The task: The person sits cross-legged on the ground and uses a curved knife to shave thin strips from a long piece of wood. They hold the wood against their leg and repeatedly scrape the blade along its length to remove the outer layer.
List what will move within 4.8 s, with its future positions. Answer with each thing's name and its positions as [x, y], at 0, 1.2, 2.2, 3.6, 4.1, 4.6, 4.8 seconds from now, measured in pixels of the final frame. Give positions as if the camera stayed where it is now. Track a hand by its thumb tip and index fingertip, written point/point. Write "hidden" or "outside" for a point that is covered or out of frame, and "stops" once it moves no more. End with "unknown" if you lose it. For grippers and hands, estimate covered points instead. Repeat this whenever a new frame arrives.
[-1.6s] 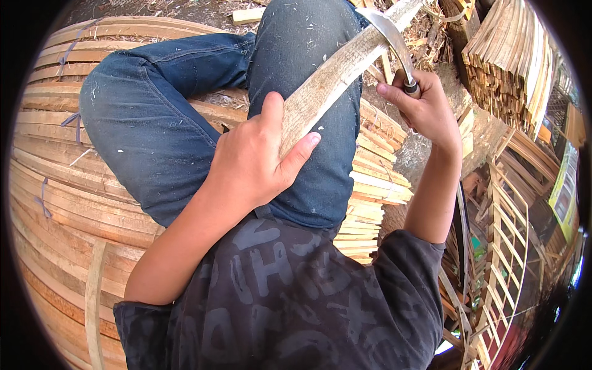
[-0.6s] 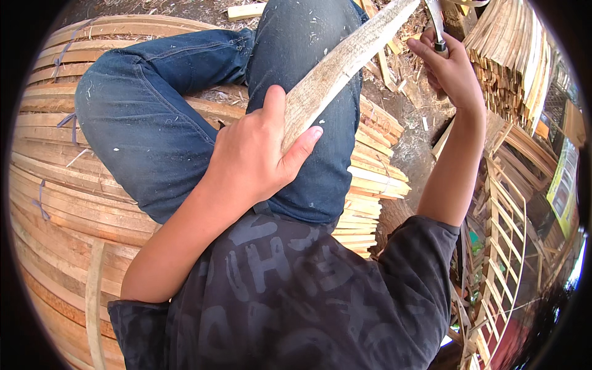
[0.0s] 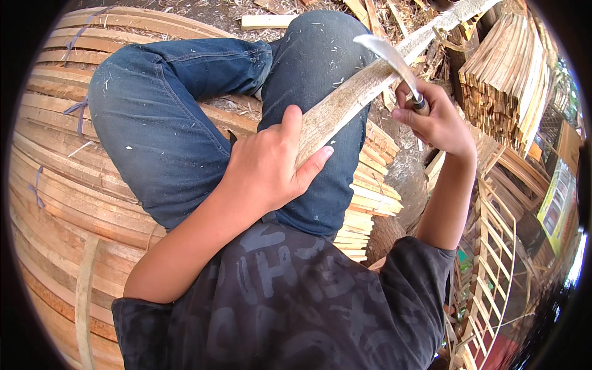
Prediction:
long pale wooden slat: [365, 85] [363, 82] [329, 103] [336, 101] [336, 105] [328, 109] [339, 104]
curved knife with dark handle: [400, 65] [503, 107] [369, 93] [415, 72] [372, 79] [355, 94] [427, 87]
left hand: [323, 151]/[291, 130] [319, 147]/[291, 129] [312, 163]/[292, 160] [321, 161]/[307, 164] [317, 162]/[301, 168] stops
right hand: [406, 86]/[413, 84] [473, 86]/[479, 94] [375, 123]/[385, 131] [401, 94]/[401, 110] [379, 113]/[385, 123] [375, 121]/[379, 121] [416, 106]/[414, 112]

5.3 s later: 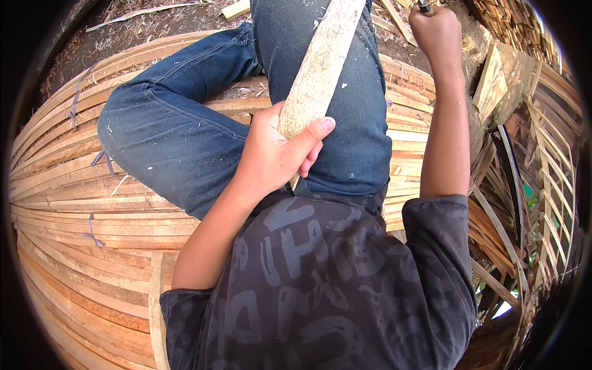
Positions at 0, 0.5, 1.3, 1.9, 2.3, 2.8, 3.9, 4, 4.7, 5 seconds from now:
long pale wooden slat: [327, 54] [321, 49] [316, 22] [311, 32] [316, 47] [334, 48] [311, 47] [311, 43] [308, 38] [296, 33]
curved knife with dark handle: [424, 6] [385, 1] outside [356, 7] [343, 32] outside [332, 12] [330, 3] [327, 2] outside
left hand: [328, 122]/[319, 132] [327, 124]/[315, 137] [324, 108]/[312, 119] [299, 105]/[267, 87] [318, 116]/[288, 99] [308, 145]/[286, 120] [312, 123]/[312, 124] [311, 123]/[312, 123] [317, 116]/[322, 118] [309, 108]/[316, 111]
right hand: [410, 10]/[420, 19] [400, 15]/[409, 23] outside/[381, 3] [360, 29]/[374, 40] [368, 52]/[375, 57] [411, 16]/[414, 29] [370, 19]/[374, 12] [370, 13]/[374, 6] [364, 15]/[366, 3] outside

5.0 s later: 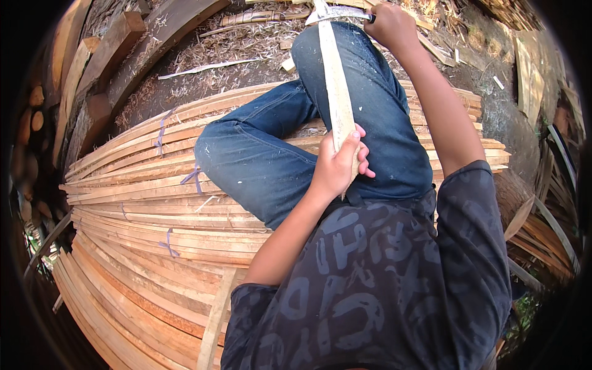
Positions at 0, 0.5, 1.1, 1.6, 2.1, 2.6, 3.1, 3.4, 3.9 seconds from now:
long pale wooden slat: [336, 79] [341, 81] [346, 79] [348, 77] [349, 74] [352, 76] [349, 80] [340, 90] [341, 82]
curved knife with dark handle: [344, 12] [344, 59] [362, 45] [384, 26] [393, 59] [366, 87] [361, 5] [367, 72] [360, 25]
left hand: [355, 130]/[363, 134] [359, 135]/[365, 141] [363, 137]/[369, 144] [362, 136]/[369, 143] [345, 140]/[351, 151] [360, 153]/[361, 150] [373, 159]/[372, 144] [365, 148]/[360, 142] [379, 152]/[367, 140]
right hand: [369, 19]/[372, 13] [362, 41]/[367, 40] [379, 45]/[384, 42] [387, 37]/[397, 46] [391, 67]/[398, 74] [400, 92]/[399, 86] [389, 25]/[396, 25] [390, 79]/[392, 71] [388, 42]/[395, 38]

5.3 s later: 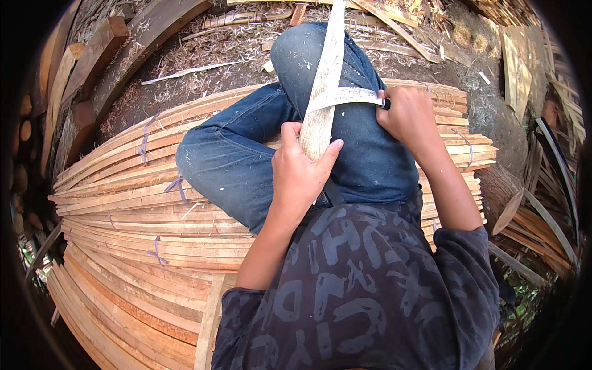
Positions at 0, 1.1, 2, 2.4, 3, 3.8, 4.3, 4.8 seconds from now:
curved knife with dark handle: [350, 95] [348, 65] [333, 54] outside [334, 59] [383, 58] [349, 69] [354, 77]
left hand: [335, 141]/[306, 133] [337, 135]/[336, 135] [336, 128]/[344, 132] [341, 140]/[348, 141] [333, 137]/[337, 138] [329, 135]/[319, 136] [334, 138]/[307, 128] [347, 149]/[320, 143]
right hand: [384, 101]/[386, 99] [371, 76]/[373, 69] [369, 62]/[377, 57] [409, 14]/[416, 16] [368, 61]/[369, 51] [385, 70]/[393, 75] [385, 67]/[388, 62] [386, 83]/[388, 77]

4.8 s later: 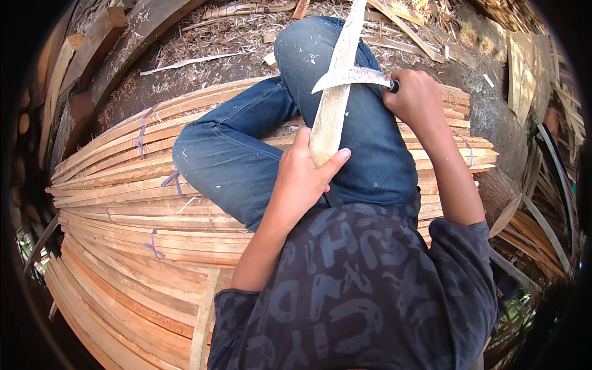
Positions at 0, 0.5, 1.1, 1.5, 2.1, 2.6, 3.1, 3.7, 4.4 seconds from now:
long pale wooden slat: [337, 89] [338, 84] [335, 81] [331, 80] [325, 74] [326, 72] [327, 74] [332, 81] [339, 80]
curved knife with dark handle: [357, 76] [435, 11] [389, 13] [380, 10] [351, 24] [345, 26] [338, 48] [350, 65] [431, 21]
left hand: [347, 151]/[319, 143] [339, 154]/[316, 146] [354, 147]/[330, 145] [351, 145]/[330, 146] [347, 140]/[323, 140] [341, 137]/[322, 133] [336, 137]/[318, 133] [346, 145]/[325, 139] [345, 155]/[324, 145]
right hand: [390, 83]/[393, 77] [439, 30]/[446, 35] [403, 14]/[409, 13] [392, 19]/[395, 18] [373, 42]/[378, 38] [364, 43]/[368, 34] [361, 49]/[362, 41] [368, 74]/[374, 70] [431, 36]/[436, 41]

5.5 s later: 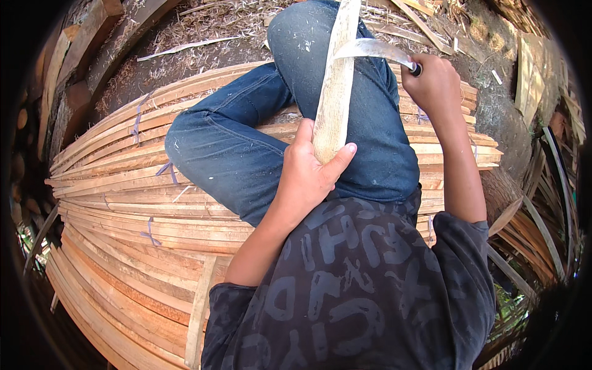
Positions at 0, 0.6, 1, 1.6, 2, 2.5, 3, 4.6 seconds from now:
long pale wooden slat: [338, 74] [337, 79] [325, 75] [340, 67] [319, 72] [319, 77] [326, 73] [343, 67]
curved knife with dark handle: [379, 50] [377, 51] [376, 51] [391, 43] [399, 39] [342, 37] [362, 13] hidden
left hand: [353, 146]/[329, 137] [345, 147]/[322, 140] [348, 134]/[326, 129] [350, 137]/[322, 129] [324, 134]/[320, 132] [321, 131]/[320, 142] [329, 131]/[327, 142] [337, 139]/[331, 148]
right hand: [405, 67]/[409, 62] outside [393, 69]/[401, 69] outside [393, 58]/[400, 69] [365, 61]/[388, 77] [382, 27]/[413, 32] outside/[414, 3]

